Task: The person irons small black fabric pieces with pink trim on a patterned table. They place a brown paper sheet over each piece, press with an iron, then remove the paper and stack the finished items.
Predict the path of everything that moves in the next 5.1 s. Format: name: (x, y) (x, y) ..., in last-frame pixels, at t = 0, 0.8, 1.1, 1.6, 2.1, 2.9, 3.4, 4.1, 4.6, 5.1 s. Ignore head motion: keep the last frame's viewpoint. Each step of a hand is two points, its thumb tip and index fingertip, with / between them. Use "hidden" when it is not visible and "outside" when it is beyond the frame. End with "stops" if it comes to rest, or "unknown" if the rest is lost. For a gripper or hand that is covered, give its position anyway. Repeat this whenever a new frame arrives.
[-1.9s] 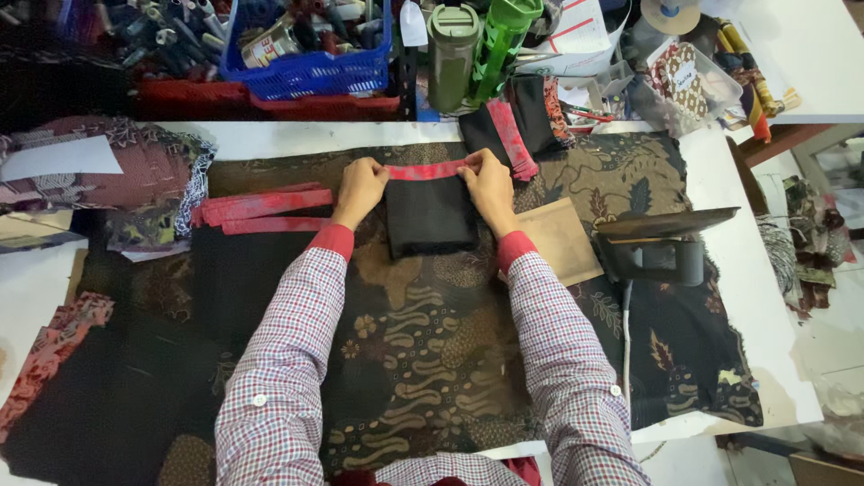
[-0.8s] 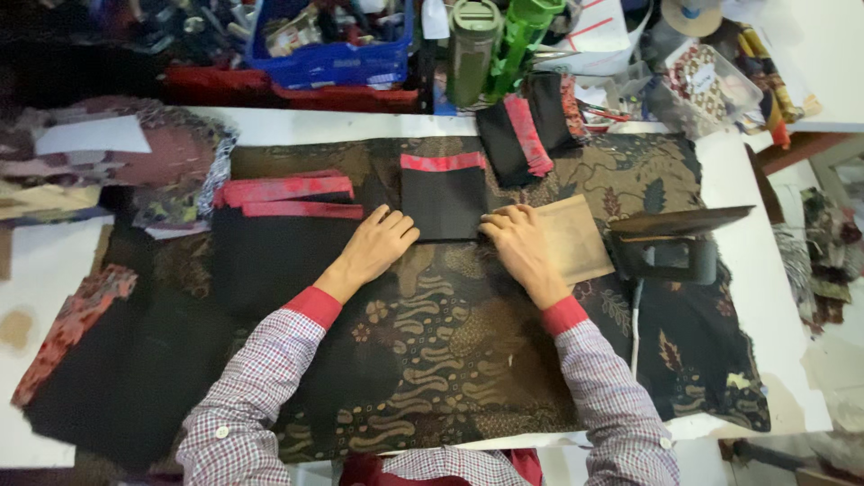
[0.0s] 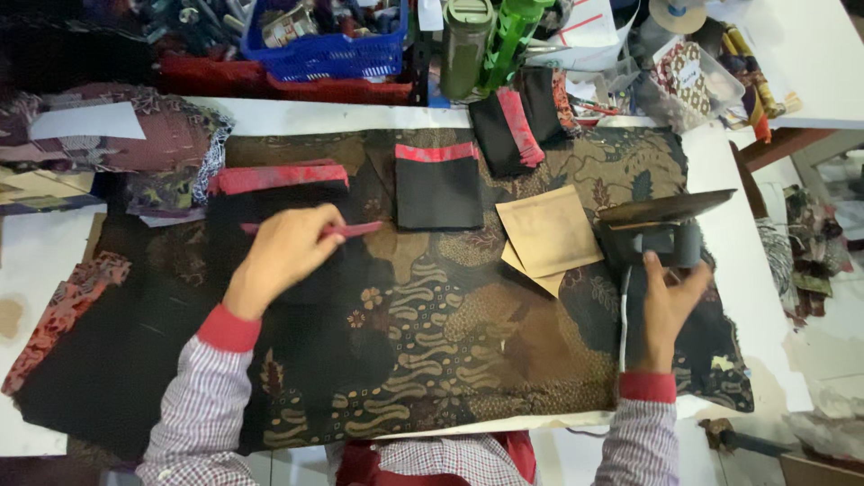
black fabric piece with pink trim: (313, 281) (430, 327) (427, 326) (428, 325) (420, 312) (431, 304) (431, 313) (425, 318) stops
clothes iron: (656, 231) (539, 330) (515, 331) (610, 324) (674, 248) stops
large brown paper template: (549, 232) (549, 232) (549, 232) (549, 232) (549, 232) (539, 224) (545, 220) (433, 327) stops
left hand: (341, 239)/(336, 227) (421, 281)/(415, 275) (421, 281)/(413, 276) (421, 280)/(413, 277) (415, 276)/(415, 259) (441, 362)/(448, 350) (450, 374)/(443, 356) (402, 351)/(392, 285) (400, 336)/(397, 288) (399, 378)/(393, 294)
right hand: (656, 255)/(683, 251) (517, 321)/(543, 310) (485, 326)/(508, 313) (605, 307)/(615, 300) (648, 298)/(677, 301) (538, 277)/(533, 253) (589, 255)/(587, 235) (485, 342)/(475, 330) (486, 341)/(474, 326) (474, 359)/(472, 331)

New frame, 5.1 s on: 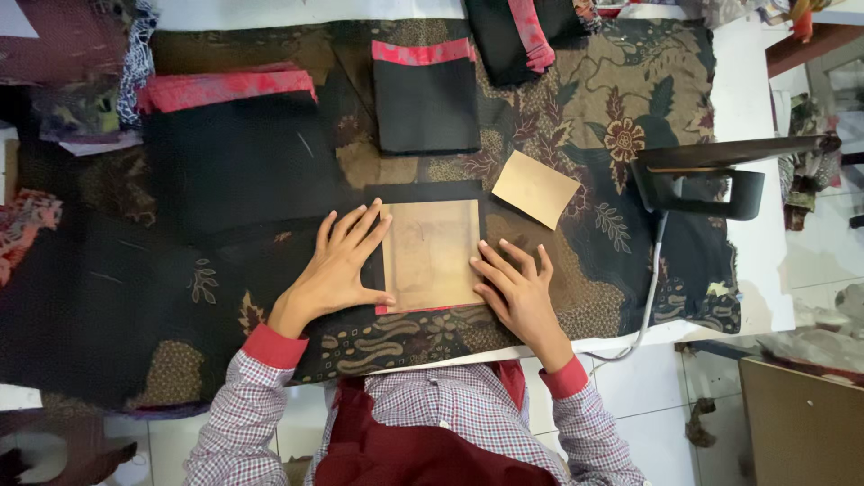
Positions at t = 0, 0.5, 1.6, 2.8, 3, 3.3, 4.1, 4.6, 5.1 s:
black fabric piece with pink trim: (425, 247) (425, 247) (425, 247) (436, 240) (435, 238) (435, 237) stops
left hand: (395, 307)/(387, 216) (395, 309)/(386, 219) (397, 310)/(388, 219) (449, 291)/(469, 251) (453, 288)/(471, 252) (455, 287)/(480, 238) (474, 281)/(508, 249) (482, 285)/(502, 259) (463, 281)/(490, 258)
right hand: (476, 288)/(475, 259) (474, 294)/(474, 261) (476, 294)/(474, 262) (488, 296)/(512, 268) (490, 296)/(513, 271) (489, 297)/(510, 278) (491, 297)/(511, 280) (489, 295)/(491, 284) (503, 325)/(494, 306)

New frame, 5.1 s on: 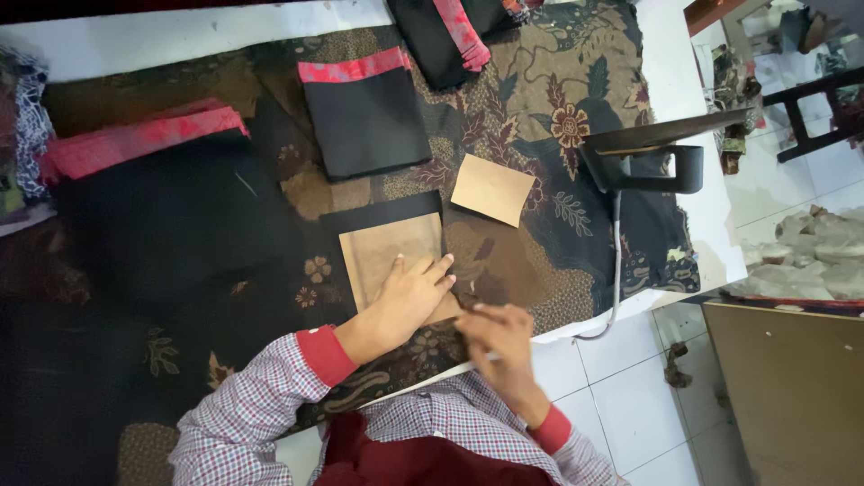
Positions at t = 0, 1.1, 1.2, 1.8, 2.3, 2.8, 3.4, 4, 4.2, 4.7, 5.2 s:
clothes iron: (648, 154) (496, 319) (492, 321) (472, 278) (457, 257) (486, 317) (612, 166) stops
small brown card: (491, 190) (491, 190) (491, 190) (491, 190) (491, 190) (491, 190) (491, 190) (476, 243) (459, 255) (422, 201) (502, 171)
left hand: (427, 302)/(450, 274) (425, 305)/(443, 281) (426, 304)/(443, 281) (409, 292)/(418, 247) (406, 299)/(417, 244) (408, 298)/(434, 229) (408, 303)/(432, 232) (409, 300)/(432, 228) (409, 301)/(429, 229) (404, 300)/(420, 204) (378, 307)/(372, 220)
right hand: (474, 340)/(462, 324) (494, 302)/(522, 298) (487, 305)/(517, 304) (465, 256)/(497, 258) (448, 230)/(480, 228) (477, 296)/(508, 290) (593, 196)/(604, 184) (505, 268)/(470, 242) (478, 271)/(447, 247) (437, 214)/(414, 196) (469, 232)/(451, 202)

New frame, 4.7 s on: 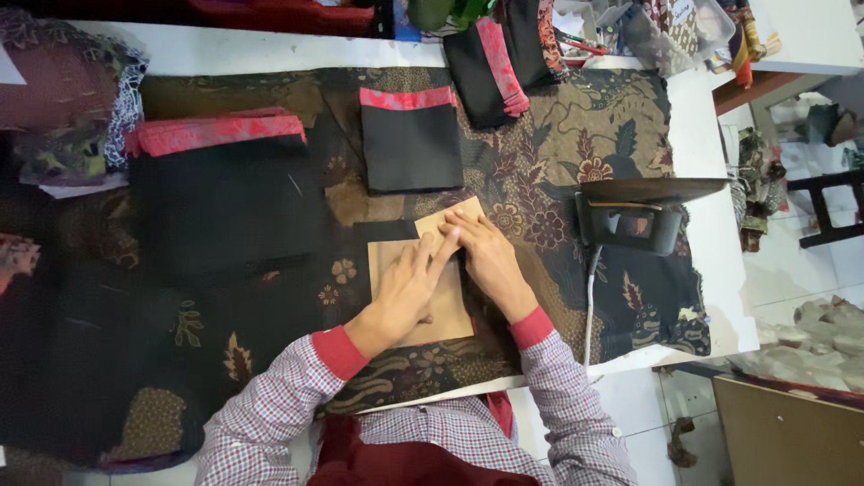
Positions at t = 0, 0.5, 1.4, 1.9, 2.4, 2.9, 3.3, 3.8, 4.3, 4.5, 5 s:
clothes iron: (637, 213) (637, 213) (637, 213) (637, 213) (639, 216) (571, 271) (441, 394) (420, 373) (413, 356) (414, 343) (407, 299)
small brown card: (452, 228) (529, 210) stops
left hand: (423, 319)/(452, 229) (398, 320)/(407, 236) (373, 340)/(366, 294) (385, 339)/(385, 283) (380, 337)/(384, 283) (380, 337)/(383, 285) (381, 338)/(382, 290) (377, 294)/(385, 291) (388, 252)/(392, 252) (390, 249)/(397, 246) (404, 217)/(404, 213)
right hand: (464, 241)/(445, 223) (492, 262)/(479, 231) (408, 328)/(398, 290) (408, 329)/(398, 290) (592, 250)/(648, 245) (595, 280)/(590, 273) (441, 407)/(463, 382) (414, 376)/(442, 363) (405, 347)/(433, 339) (404, 335)/(433, 328) (395, 283)/(424, 278)

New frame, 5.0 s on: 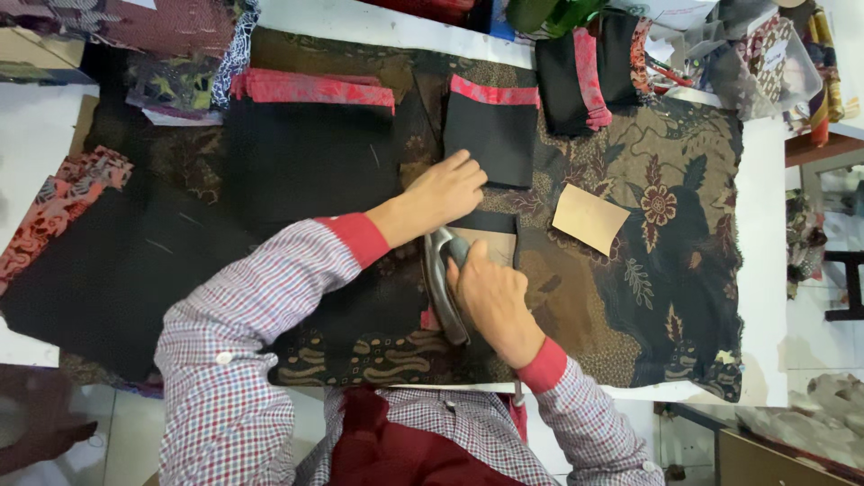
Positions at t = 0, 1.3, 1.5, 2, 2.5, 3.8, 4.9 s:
clothes iron: (456, 281) (692, 241) stops
small brown card: (590, 219) (590, 219) (587, 214) (419, 261) (428, 241) (608, 185) (608, 185)
left hand: (468, 201)/(468, 198) (456, 311)/(448, 272) (464, 310)/(452, 268) (471, 313)/(469, 304) (478, 318)/(479, 305) (492, 266)/(502, 256) (493, 266)/(503, 246)
right hand: (449, 262)/(478, 263) (656, 279)/(675, 275) (579, 255)/(594, 221) (443, 291)/(411, 280) (442, 266)/(411, 252) (512, 226)/(520, 211) (518, 240)/(520, 209)

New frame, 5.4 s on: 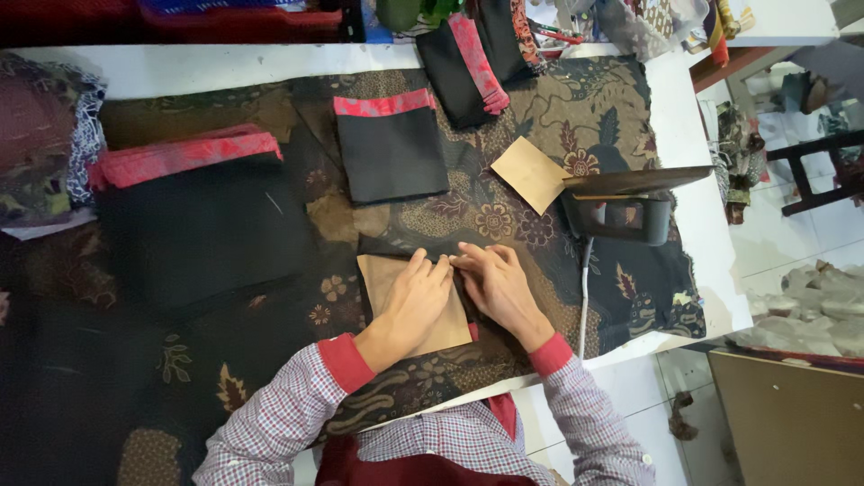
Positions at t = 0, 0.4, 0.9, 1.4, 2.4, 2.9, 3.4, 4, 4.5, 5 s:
black fabric piece with pink trim: (414, 297) (417, 296) (420, 294) (411, 300) (407, 301) (405, 305) (401, 307) (404, 307) (406, 311) (409, 316)
clothes iron: (624, 204) (629, 204) (508, 273) (504, 273) (510, 274) (510, 274) (510, 274) (499, 269) (461, 242) (431, 258)
left hand: (437, 294)/(446, 266) (441, 293)/(448, 267) (438, 303)/(446, 274) (362, 262)/(359, 257) (358, 291)/(360, 274) (362, 295)/(359, 274) (367, 298)/(359, 277) (366, 299)/(359, 274) (367, 301)/(358, 286) (358, 298)/(352, 269)
right hand: (465, 274)/(465, 245) (612, 214)/(650, 212) (482, 260)/(516, 251) (473, 265)/(492, 220) (378, 253)/(382, 245) (369, 259)/(370, 251) (371, 273)/(363, 265) (446, 266)/(472, 234) (425, 252)/(458, 230) (402, 278)/(425, 251)

